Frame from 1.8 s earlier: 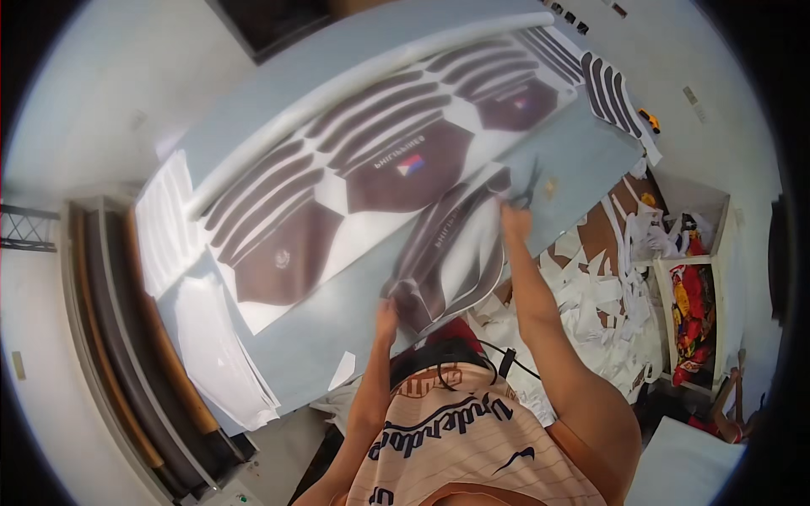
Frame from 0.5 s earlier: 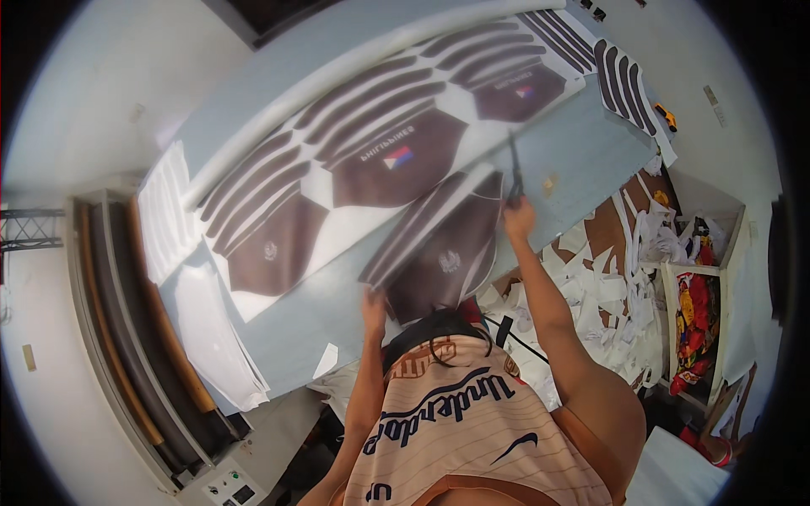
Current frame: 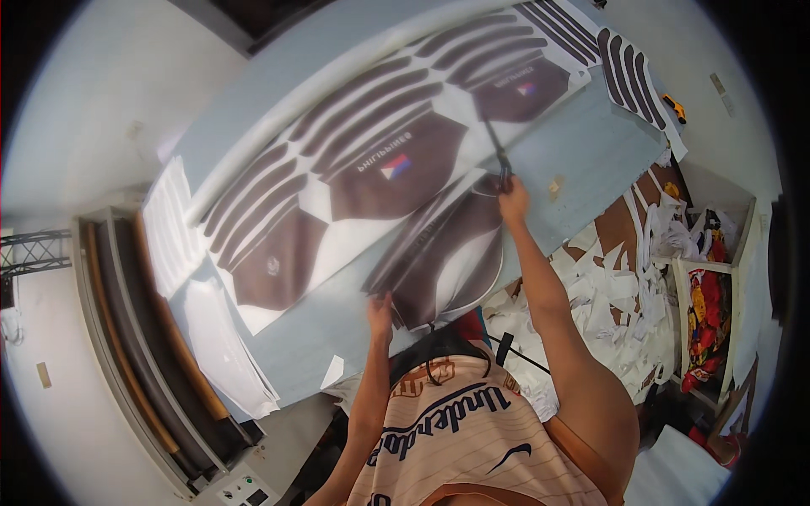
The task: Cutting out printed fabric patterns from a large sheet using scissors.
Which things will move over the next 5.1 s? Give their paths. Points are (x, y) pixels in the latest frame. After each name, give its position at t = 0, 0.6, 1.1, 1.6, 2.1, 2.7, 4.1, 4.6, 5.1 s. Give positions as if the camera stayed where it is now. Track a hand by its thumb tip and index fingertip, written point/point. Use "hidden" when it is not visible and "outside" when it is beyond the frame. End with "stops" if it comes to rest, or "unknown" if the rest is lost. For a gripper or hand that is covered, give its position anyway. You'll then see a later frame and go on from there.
large black scissors: (502, 162) (511, 189) (350, 312) (291, 350) (279, 349) (278, 358) (285, 363) (278, 362) (275, 364)
brown sleeve cutout with round emblem: (443, 250) (410, 272) (204, 374) (180, 359) (206, 362) (220, 356) (229, 342) (227, 344) (219, 349)
left hand: (388, 292)/(384, 291) (341, 296)/(341, 302) (160, 402)/(154, 391) (206, 390)/(200, 382) (230, 397)/(221, 389) (248, 404)/(244, 395) (209, 361)/(202, 366) (203, 365)/(202, 367) (229, 354)/(213, 347)
right hand: (499, 187)/(505, 183) (494, 212)/(504, 218) (355, 334)/(366, 337) (301, 372)/(309, 373) (289, 370)/(297, 372) (288, 378)/(294, 377) (297, 388)/(301, 389) (289, 389)/(297, 387) (284, 388)/(290, 386)

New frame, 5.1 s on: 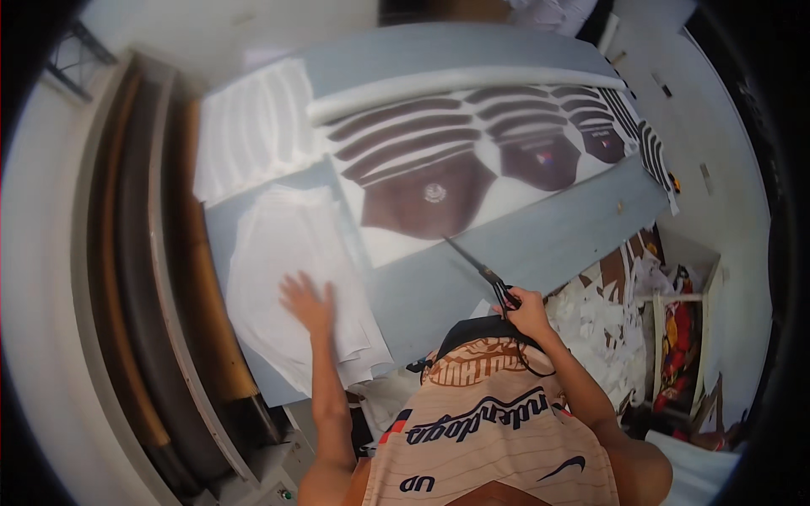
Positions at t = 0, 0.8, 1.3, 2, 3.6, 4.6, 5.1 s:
large black scissors: (491, 277) (507, 277) (531, 277) (623, 286) (697, 257) (700, 305) (686, 324)
cutout with four curved brown stripes: (653, 157) (653, 157) (653, 157) (653, 157) (668, 165) (724, 293) (710, 299)
left hand: (332, 288)/(303, 273) (300, 324)/(271, 327) (432, 293)/(420, 289) (486, 208)/(483, 210) (658, 185)/(658, 187) (710, 304)/(708, 301) (690, 318)/(688, 316)
right hand: (497, 308)/(509, 303) (513, 308)/(524, 304) (526, 292)/(539, 303) (622, 295)/(620, 309) (697, 260)/(695, 269) (703, 294)/(698, 290) (693, 309)/(684, 314)

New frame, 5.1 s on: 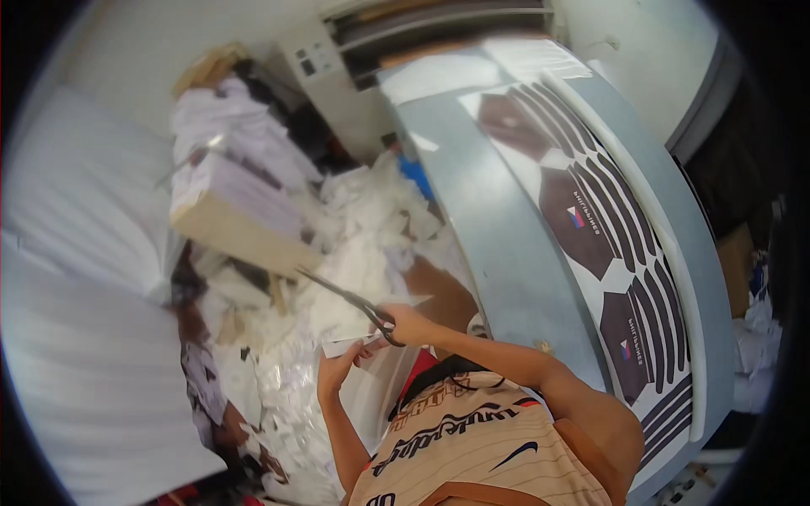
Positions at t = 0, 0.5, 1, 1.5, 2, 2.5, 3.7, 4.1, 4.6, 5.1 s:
large black scissors: (357, 301) (441, 104) (510, 30) outside outside outside (491, 173) (490, 171) (480, 187) (479, 216)
cutout with four curved brown stripes: (373, 373) (386, 151) (481, 69) (532, 21) (527, 12) (519, 31) (513, 40) (538, 58) stops
left hand: (361, 341)/(364, 349) (370, 142)/(368, 136) (423, 98)/(426, 120) (492, 50)/(506, 68) (505, 37)/(524, 45) (480, 25)/(487, 30) (503, 60)/(501, 61) (481, 90)/(478, 86) (470, 98)/(469, 100) (505, 141)/(507, 148)
right hand: (374, 346)/(374, 323) (429, 122)/(442, 122) (492, 38)/(501, 41) outside outside (524, 1)/(526, 2) (474, 170)/(474, 174) (471, 162)/(468, 168) (462, 177)/(464, 185) (461, 201)/(459, 208)

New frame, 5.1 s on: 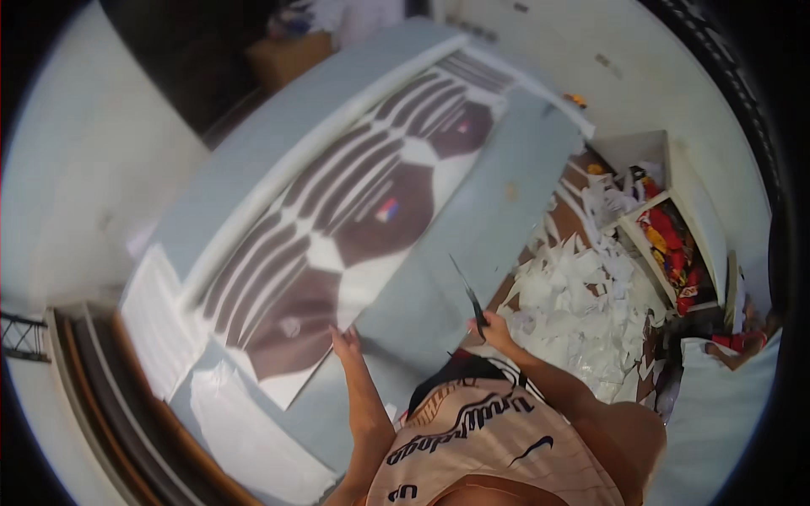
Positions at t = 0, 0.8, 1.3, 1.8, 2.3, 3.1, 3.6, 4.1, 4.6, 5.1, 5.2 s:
large black scissors: (472, 299) (558, 232) (612, 217) (606, 180) (569, 128) (513, 91) (508, 90) (499, 90) (493, 92) stops
large printed pattern sheet: (370, 200) (370, 200) (370, 200) (370, 200) (370, 200) (458, 121) stops
left hand: (325, 328)/(330, 323) (417, 212)/(427, 212) (480, 154)/(481, 155) (487, 150)/(488, 151) (504, 121)/(506, 124) (514, 116)/(515, 118) stops
right hand: (468, 324)/(471, 324) (556, 242)/(559, 245) (606, 217)/(607, 227) (603, 181)/(607, 188) (580, 138)/(586, 141) (524, 90)/(526, 88) (518, 87)/(516, 85) (509, 81)/(506, 78) (501, 83)/(495, 79) stops

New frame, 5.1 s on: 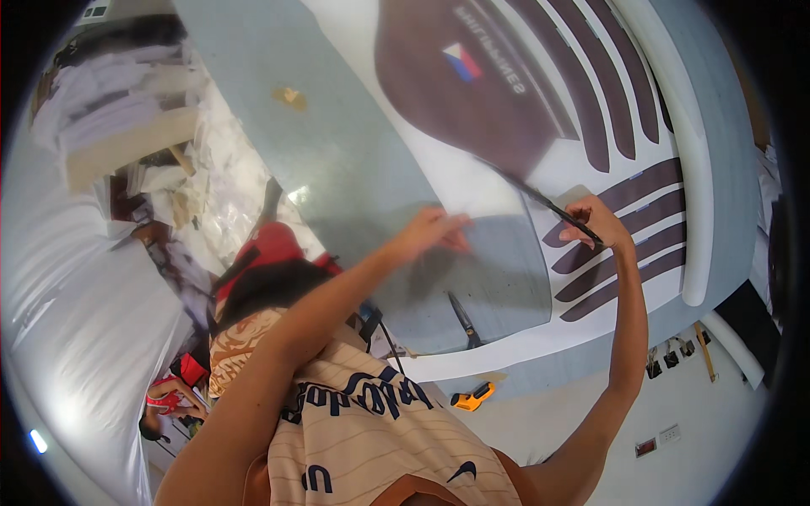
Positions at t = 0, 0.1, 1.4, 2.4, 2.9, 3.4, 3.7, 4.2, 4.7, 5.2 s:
large black scissors: (544, 201) (539, 200) (434, 171) (396, 154) (391, 152) (377, 125) (365, 90) (383, 43) (406, 16) outside
large printed pattern sheet: (487, 61) (486, 59) (496, 58) (475, 28) (469, 25) (462, 22) (458, 15) outside outside outside
white curved offcut strip: hidden hidden (421, 213) (370, 156) (359, 145) (347, 124) (336, 105) (340, 54) (346, 25) (351, 25)
left hand: (464, 216)/(469, 225) (464, 216)/(468, 226) (450, 228)/(455, 229) (371, 73)/(373, 84) (364, 72)/(366, 82) (366, 77)/(365, 86) (360, 77)/(359, 85) (358, 76)/(354, 86) (360, 75)/(359, 87) (360, 76)/(363, 86)
right hand: (559, 238)/(577, 233) (554, 237)/(573, 232) (429, 201)/(444, 211) (389, 182)/(400, 201) (375, 189)/(389, 200) (361, 150)/(365, 163) (343, 108)/(351, 122) (364, 66)/(373, 81) (397, 35)/(410, 42) outside

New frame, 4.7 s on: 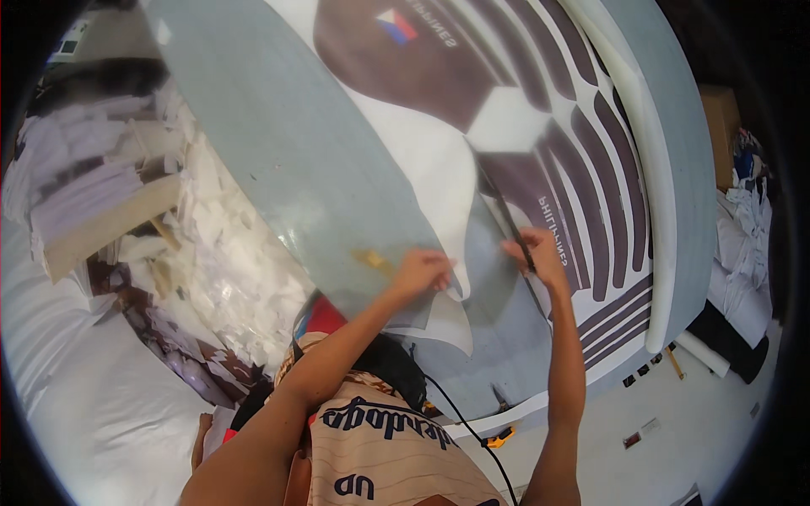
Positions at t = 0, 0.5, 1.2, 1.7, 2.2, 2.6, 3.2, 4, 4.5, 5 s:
large black scissors: (506, 218) (517, 175) (482, 139) (439, 140) (422, 248) (504, 387) (525, 360) (557, 344) (572, 342) (593, 339)
large printed pattern sheet: (519, 139) (514, 131) (510, 120) (500, 111) (492, 110) (492, 110) (514, 109) (501, 121) (496, 131) (495, 139)
white curved offcut strip: (445, 209) (446, 204) (448, 196) (435, 193) (432, 198) (333, 239) stops
left hand: (454, 263)/(451, 270) (453, 262)/(452, 268) (452, 262)/(452, 271) (451, 265)/(451, 270) (438, 256)/(441, 267) (308, 280)/(295, 264) (551, 321)/(543, 321) (547, 322)/(542, 324) stops
right hand: (503, 246)/(508, 250) (532, 209)/(550, 207) (506, 171)/(526, 165) (429, 156)/(454, 158) (417, 304)/(438, 304) (480, 405)/(480, 416) (514, 368)/(501, 375) (549, 349)/(538, 357) (559, 355)/(555, 365) (586, 355)/(587, 362)

